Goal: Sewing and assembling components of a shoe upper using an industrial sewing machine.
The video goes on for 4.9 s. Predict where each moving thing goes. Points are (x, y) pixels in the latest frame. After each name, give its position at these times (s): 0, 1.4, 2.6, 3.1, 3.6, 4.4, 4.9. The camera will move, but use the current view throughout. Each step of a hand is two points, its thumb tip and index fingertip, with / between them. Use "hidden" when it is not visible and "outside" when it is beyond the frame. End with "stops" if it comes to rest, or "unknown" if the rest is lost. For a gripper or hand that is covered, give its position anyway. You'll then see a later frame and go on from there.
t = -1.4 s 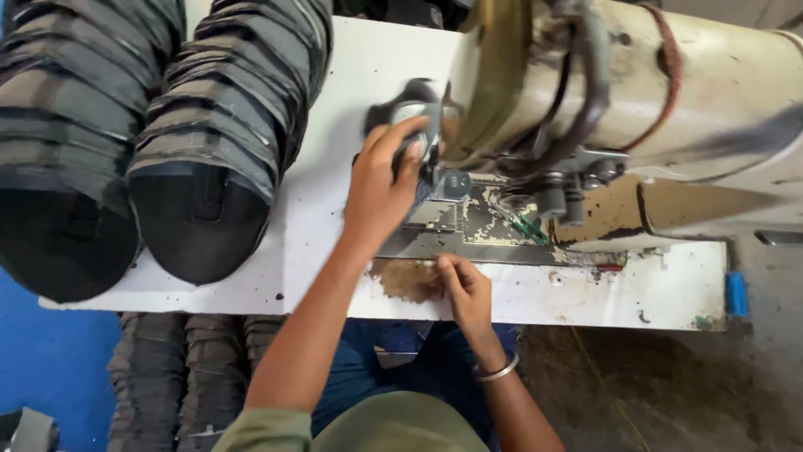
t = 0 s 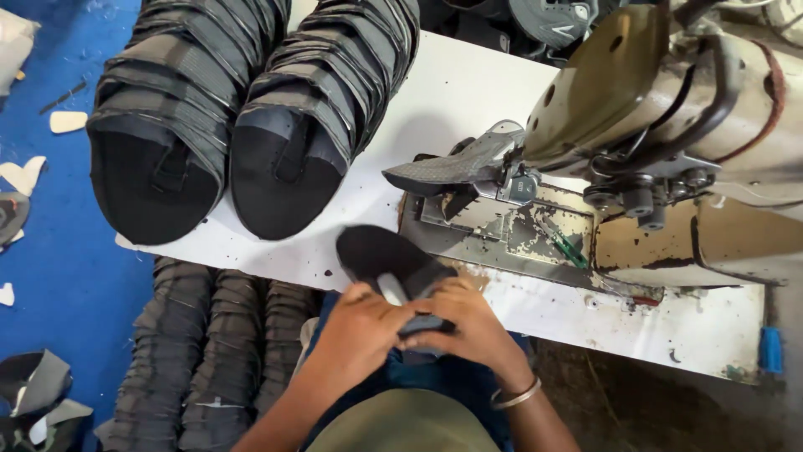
gray and black shoe upper: (462, 166) (462, 166) (541, 202) (556, 13) stops
gray and black shoe upper: (395, 279) (488, 172) (486, 160) (479, 159) (470, 190) (482, 187) (475, 165)
left hand: (400, 338)/(410, 313) (511, 232)/(501, 195) (497, 204)/(497, 167) (479, 215)/(472, 173) (462, 252)/(472, 221) (484, 195)/(480, 153) (475, 178)/(473, 147)
right hand: (414, 344)/(415, 309) (514, 212)/(534, 212) (521, 209)/(536, 179) (545, 162)/(556, 141) (506, 225)/(490, 219) (502, 211)/(489, 203) (481, 235)/(474, 238)

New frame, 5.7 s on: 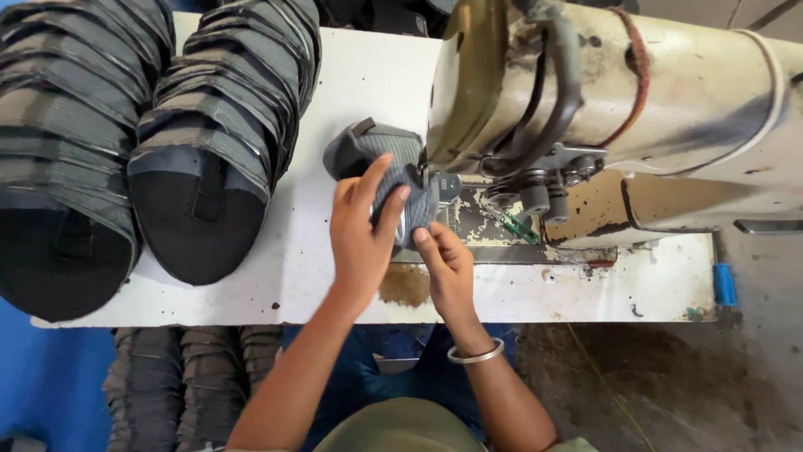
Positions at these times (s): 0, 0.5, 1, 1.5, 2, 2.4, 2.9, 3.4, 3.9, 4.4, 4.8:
gray and black shoe upper: (386, 176) (386, 195) (407, 178) (388, 171) (388, 171) (388, 171) (388, 171) (388, 171) (388, 171) (388, 171) (478, 210)
gray and black shoe upper: (201, 201) (201, 201) (201, 201) (206, 206) (273, 301) (326, 300) (355, 291) (376, 209) (401, 197) (402, 199) (395, 189)
left hand: (401, 191)/(385, 158) (409, 204)/(387, 168) (433, 142)/(440, 128) (281, 184)/(218, 156) (333, 327)/(334, 310) (308, 364)/(278, 359) (392, 360)/(387, 327) (439, 263)/(415, 217) (409, 224)/(404, 189) (417, 229)/(413, 190) (416, 223)/(413, 183)
right hand: (421, 236)/(411, 233) (430, 223)/(415, 218) (412, 285)/(414, 284) (404, 283)/(409, 288) (387, 296)/(397, 280) (348, 352)/(353, 329) (406, 332)/(399, 322) (436, 219)/(449, 222) (573, 223)/(586, 219) (687, 230)/(724, 236) (458, 232)/(484, 172)

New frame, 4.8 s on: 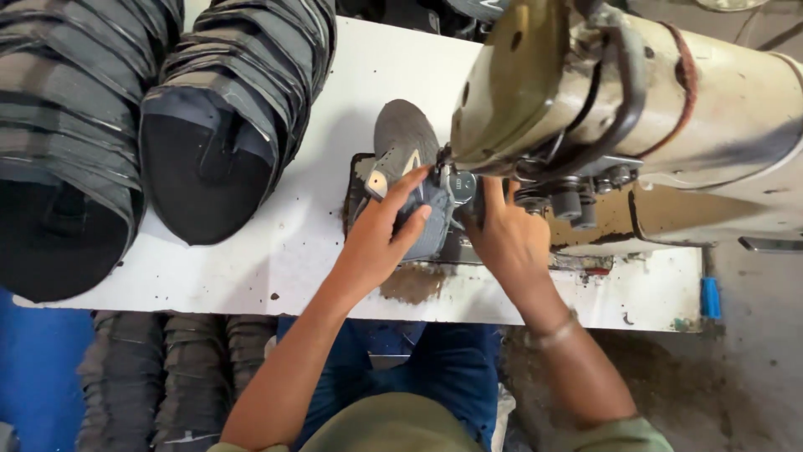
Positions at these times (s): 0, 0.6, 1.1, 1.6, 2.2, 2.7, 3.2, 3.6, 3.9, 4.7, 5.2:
gray and black shoe upper: (483, 207) (445, 111) outside stops
gray and black shoe upper: (408, 178) (385, 172) (402, 181) (413, 191) (416, 220) (417, 190) (405, 174) (403, 183) (403, 171) (424, 176) (408, 169)
gray and black shoe upper: (65, 216) (65, 216) (65, 216) (65, 216) (65, 216) (65, 216) (65, 216) (65, 216) (65, 216) (65, 216) (52, 231)
left hand: (426, 214)/(424, 174) (422, 210)/(418, 168) (420, 220)/(415, 178) (414, 273)/(418, 248) (413, 254)/(414, 208) (426, 205)/(424, 164) (413, 243)/(416, 215) (433, 214)/(434, 178) (427, 221)/(400, 180) (456, 144)/(465, 131) (122, 186)/(68, 197)
right hand: (459, 228)/(489, 170) (462, 106)/(457, 85) (500, 79)/(510, 31) (479, 226)/(455, 225) (437, 252)/(431, 218) (423, 266)/(423, 248) (428, 239)/(423, 223) (439, 248)/(428, 244) (440, 234)/(425, 232) (424, 283)/(425, 288) (421, 284)/(423, 290)

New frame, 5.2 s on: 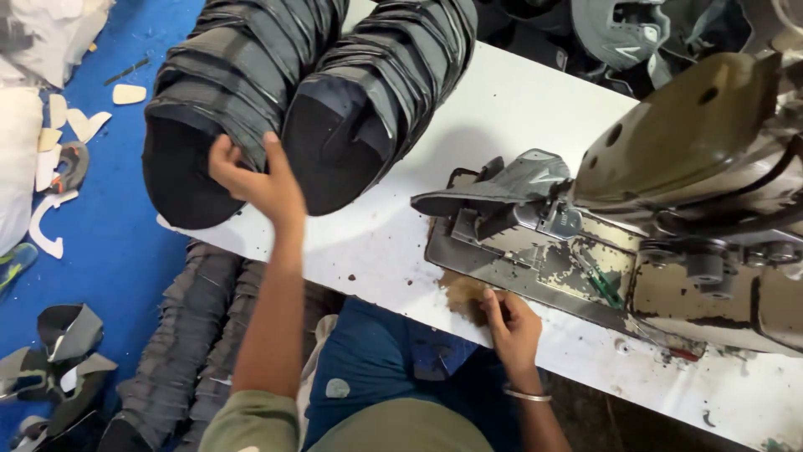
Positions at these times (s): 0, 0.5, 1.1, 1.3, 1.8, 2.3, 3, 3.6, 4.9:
gray and black shoe upper: (203, 157) (169, 190) (401, 280) (418, 298) (433, 304) (488, 229) (525, 215) (522, 202) (511, 226)
left hand: (272, 133)/(231, 131) (250, 135)/(192, 121) (414, 359)/(406, 328) (402, 352)/(366, 318) (460, 394)/(470, 356) (544, 306)/(543, 256) (541, 228)/(547, 197) (541, 229)/(548, 199) (496, 288)/(521, 257)
right hand: (489, 293)/(487, 300) (485, 290)/(485, 296) (418, 347)/(427, 332) (441, 337)/(437, 331) (476, 350)/(469, 334) (547, 263)/(563, 263) outside (616, 281)/(689, 265) (537, 266)/(521, 251)

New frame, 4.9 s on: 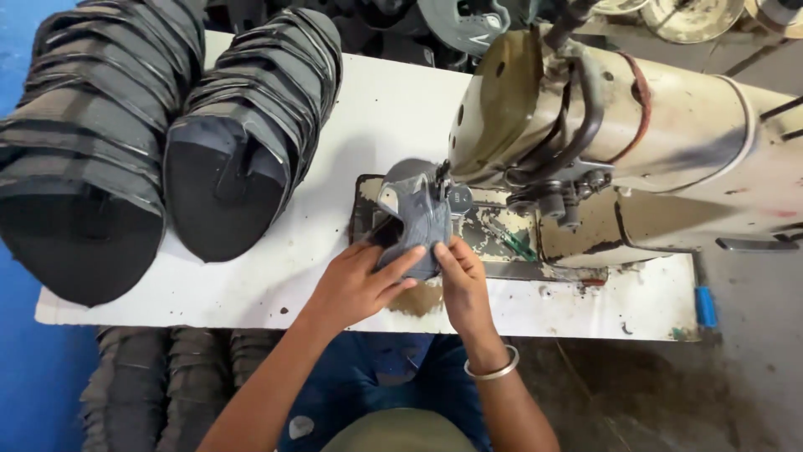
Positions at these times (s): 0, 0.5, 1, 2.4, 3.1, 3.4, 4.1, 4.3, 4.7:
gray and black shoe upper: (417, 220) (423, 226) (426, 203) (418, 208) (420, 192) stops
gray and black shoe upper: (82, 223) (82, 223) (82, 223) (82, 223) (82, 223) (82, 223) (160, 300) (305, 315) (362, 303)
left hand: (411, 281)/(421, 248) (421, 252)/(418, 208) (434, 212)/(427, 171) (435, 232)/(416, 198) (450, 159)/(455, 139) (265, 182)/(239, 172) (243, 270)/(214, 262) (351, 359)/(347, 354) (351, 372)/(317, 357)
right hand: (445, 250)/(429, 241) (448, 241)/(438, 219) (438, 253)/(433, 235) (442, 244)/(427, 238) (433, 289)/(432, 292) (429, 290)/(429, 294) (427, 290)/(430, 292) (392, 333)/(403, 293) (388, 347)/(385, 335)

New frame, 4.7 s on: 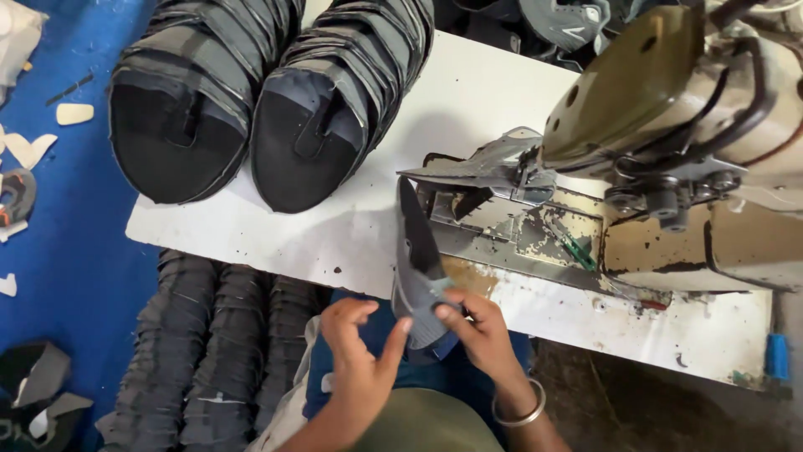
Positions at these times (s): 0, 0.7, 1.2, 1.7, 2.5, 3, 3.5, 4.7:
gray and black shoe upper: (487, 167) (487, 167) (487, 167) (487, 167) (563, 198) outside outside hidden
gray and black shoe upper: (422, 270) (449, 236) (501, 178) (512, 188) (501, 173) (492, 155) (498, 186) (509, 174)
left hand: (410, 329)/(381, 307) (500, 310)/(507, 276) (527, 235)/(524, 196) (513, 202)/(512, 171) (521, 208)/(523, 171) (504, 214)/(501, 172) (481, 249)/(486, 219) (508, 183)/(510, 144)
right hand: (439, 317)/(436, 306) (497, 277)/(493, 262) (530, 213)/(546, 224) outside (532, 219)/(554, 181) (571, 120)/(581, 96) (527, 234)/(504, 221) (491, 243)/(489, 226)

